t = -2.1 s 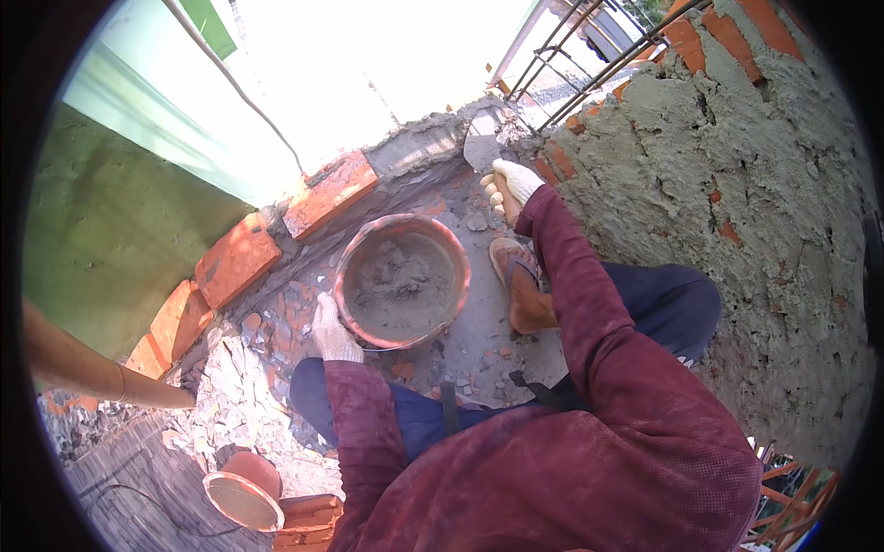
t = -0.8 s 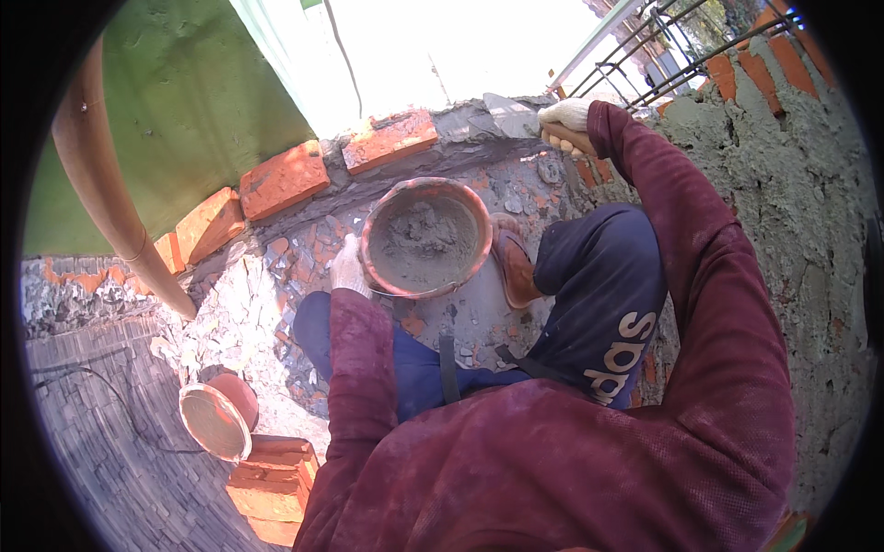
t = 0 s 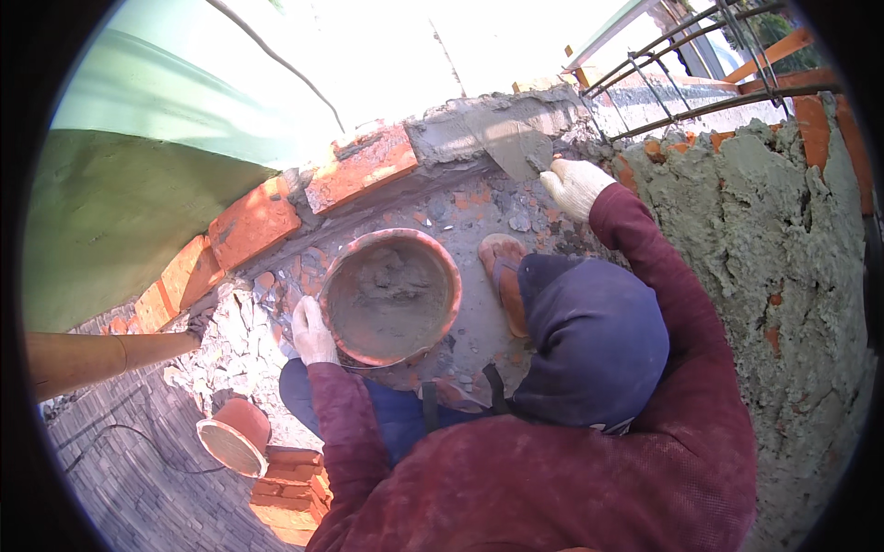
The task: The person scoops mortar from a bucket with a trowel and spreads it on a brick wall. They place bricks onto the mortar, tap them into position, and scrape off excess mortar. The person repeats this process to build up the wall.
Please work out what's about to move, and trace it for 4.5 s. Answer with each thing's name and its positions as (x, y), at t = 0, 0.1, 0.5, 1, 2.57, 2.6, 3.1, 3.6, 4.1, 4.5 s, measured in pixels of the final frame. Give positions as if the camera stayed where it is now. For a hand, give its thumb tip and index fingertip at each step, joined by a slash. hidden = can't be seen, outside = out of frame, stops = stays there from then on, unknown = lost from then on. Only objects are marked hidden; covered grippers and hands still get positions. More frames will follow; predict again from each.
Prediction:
steel trowel with wooden handle: (522, 152) (538, 137) (569, 152) (583, 146) (575, 112) (572, 113) (476, 110) (419, 189) (415, 232) (409, 242)
left hand: (308, 301)/(308, 297) (307, 301)/(309, 297) (308, 294)/(312, 293) (306, 294)/(314, 289) (290, 323)/(307, 308) (291, 324)/(309, 308) (274, 328)/(294, 305) (270, 449)/(258, 440) (287, 484)/(282, 518) (309, 494)/(288, 524)
right hand: (542, 176)/(557, 183) (561, 171)/(575, 174) (587, 173)/(599, 179) (603, 168)/(604, 188) (609, 119)/(591, 108) (604, 114)/(587, 103) (514, 123)/(504, 115) (433, 211)/(417, 198) (413, 272)/(373, 272) (413, 283)/(370, 287)

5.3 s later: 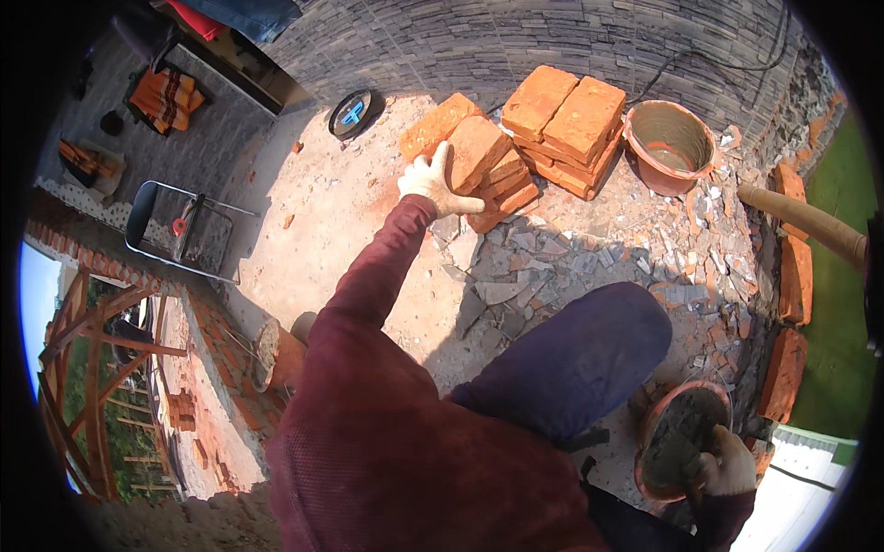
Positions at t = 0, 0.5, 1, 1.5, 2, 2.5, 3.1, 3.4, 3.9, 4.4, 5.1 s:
steel trowel with wooden handle: (681, 462) (687, 463) (680, 466) (686, 480) stops
orange clay brick: (474, 152) (494, 185) (546, 294) (608, 293) (638, 260) outside (683, 547) (688, 551) stops
left hand: (473, 210)/(439, 146) (462, 201)/(478, 149) (590, 276)/(606, 266) (583, 322)/(610, 279) (607, 263)/(655, 225) (709, 545)/outside (674, 540)/outside (669, 547)/outside (695, 514)/(714, 522) (696, 525)/(718, 519) (715, 518)/(732, 520)
right hand: (705, 462)/(720, 432) (707, 456)/(721, 426) (696, 468)/(725, 440) (735, 511)/(760, 490) (622, 526)/(654, 506) (608, 547)/(644, 528) outside outside outside outside outside

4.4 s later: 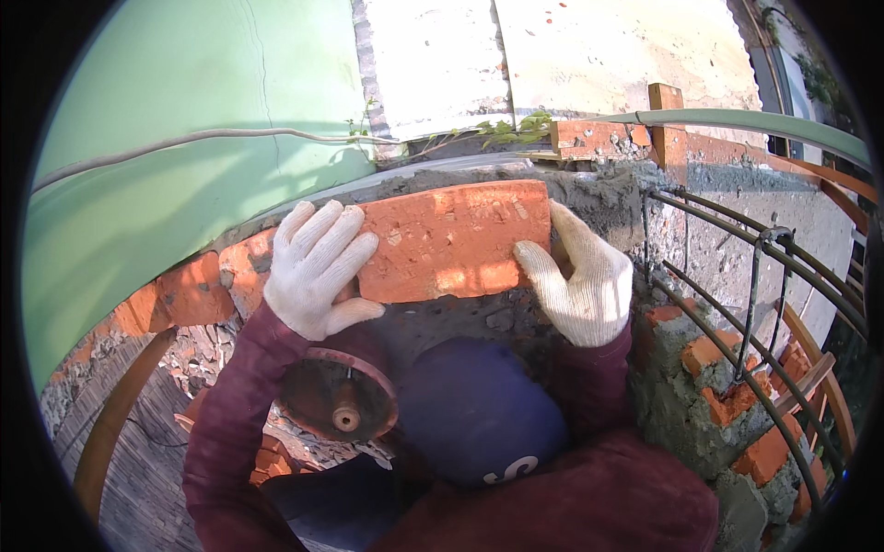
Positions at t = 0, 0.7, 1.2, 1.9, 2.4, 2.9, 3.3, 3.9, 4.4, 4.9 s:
steel trowel with wooden handle: (345, 408) (345, 408) (345, 408) (345, 408) (345, 408) (330, 419) (316, 428) (490, 122) (490, 163) (297, 181)
left hand: (385, 315)/(363, 237) (355, 277)/(336, 215) (386, 279)/(372, 197) (405, 275)/(393, 194) (390, 257)/(389, 201) (309, 267)/(303, 213) (293, 273)/(292, 223) (311, 293)/(288, 253) (311, 295)/(289, 255) (317, 298)/(288, 257)
right hand: (523, 249)/(554, 212) (533, 231)/(566, 178) (522, 271)/(499, 176) (548, 241)/(545, 174) (554, 223)/(561, 176) (357, 417)/(343, 388) (378, 446)/(368, 433) (617, 183)/(586, 142) (629, 242)/(590, 184) (399, 182)/(382, 178)

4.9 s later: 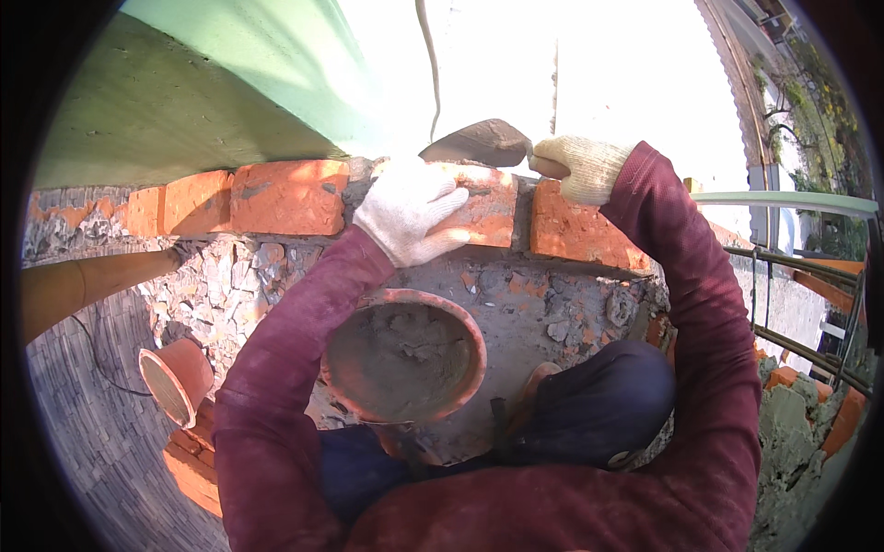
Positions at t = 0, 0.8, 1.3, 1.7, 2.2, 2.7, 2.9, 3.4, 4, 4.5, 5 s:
steel trowel with wooden handle: (486, 144) (537, 138) (551, 257) (564, 248) (596, 269) (658, 230) (625, 209) (576, 172) (445, 274) (420, 262) (426, 281)
orange clay brick: hidden hidden hidden hidden hidden hidden hidden (258, 545) (258, 545) (252, 546) (300, 524)
left hand: (468, 240)/(467, 192) (417, 201)/(422, 178) (354, 203)/(367, 174) (434, 238)/(447, 195) (556, 246)/(568, 202) (536, 253)/(565, 205) (541, 249)/(567, 202) (451, 353)/(462, 276) outside/(291, 551) (263, 551)/(264, 548) (298, 531)/(295, 519)
right hand: (573, 176)/(554, 171) (642, 238)/(613, 177) (608, 334)/(611, 292) (609, 310)/(617, 281) (644, 332)/(655, 310) (643, 317)/(672, 297) (628, 301)/(651, 274) (650, 278)/(648, 225) (492, 275)/(472, 254) (488, 274)/(473, 247) (496, 287)/(482, 263)

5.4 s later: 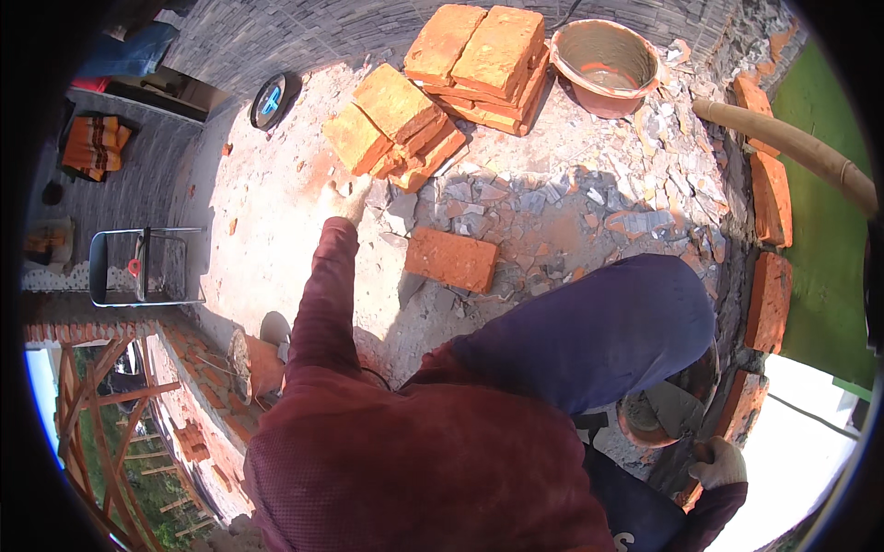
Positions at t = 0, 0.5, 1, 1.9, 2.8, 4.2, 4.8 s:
steel trowel with wooden handle: (677, 411) (684, 405) (685, 400) (683, 399) (687, 410) (758, 332) (757, 261)
broken orange half brick: (356, 138) (352, 141) (364, 237) (379, 234) stops
chipped orange clay brick: hidden hidden hidden hidden (392, 98) (416, 155) (621, 176)
left hand: (368, 179)/(328, 184) (366, 131)/(326, 135) (356, 220)/(330, 224) (483, 185)/(507, 191) (394, 112)/(366, 109) (398, 155)/(395, 142) (591, 149)/(579, 147)
right hand: (696, 466)/(708, 457) (703, 453)/(713, 445) (703, 451)/(711, 441) (704, 447)/(714, 435) (702, 446)/(708, 437) (737, 433)/(754, 397) (718, 358)/(724, 328)

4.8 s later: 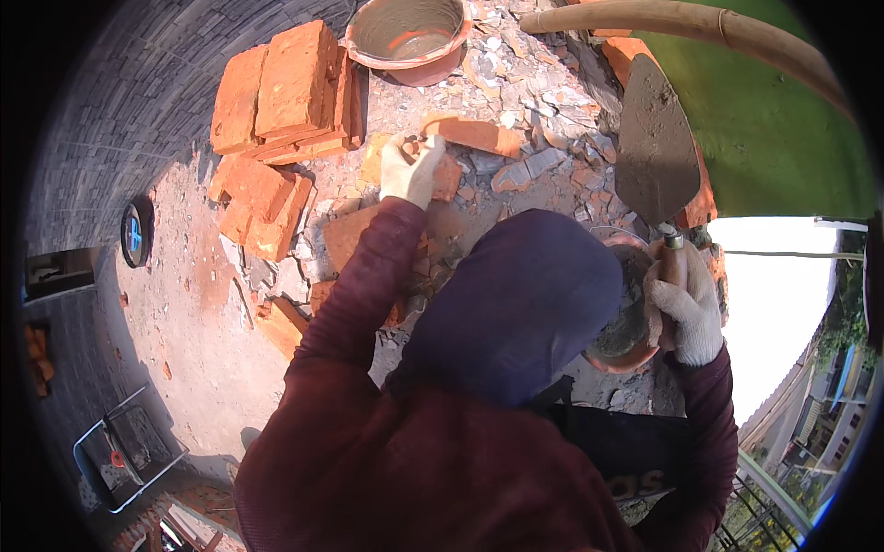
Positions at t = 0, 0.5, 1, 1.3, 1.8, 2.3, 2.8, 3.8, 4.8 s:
steel trowel with wooden handle: (656, 159) (547, 99) (556, 125) (547, 93) (632, 70) (629, 79) (527, 81) (512, 105) (548, 114)
chipped orange clay brick: (472, 135) (468, 144) (477, 140) (480, 138) stops
left hand: (428, 126)/(417, 128) (465, 112)/(457, 123) (462, 109)/(455, 107) (458, 109)/(450, 94) (456, 120)/(463, 105) stops
right hand: (657, 280)/(650, 240) (547, 195)/(556, 182) (532, 196)/(547, 185) (524, 167)/(546, 152) (549, 121)/(560, 114) (552, 116)/(564, 111) (539, 138)/(544, 132) (532, 162)/(544, 157) (530, 182)/(539, 170)

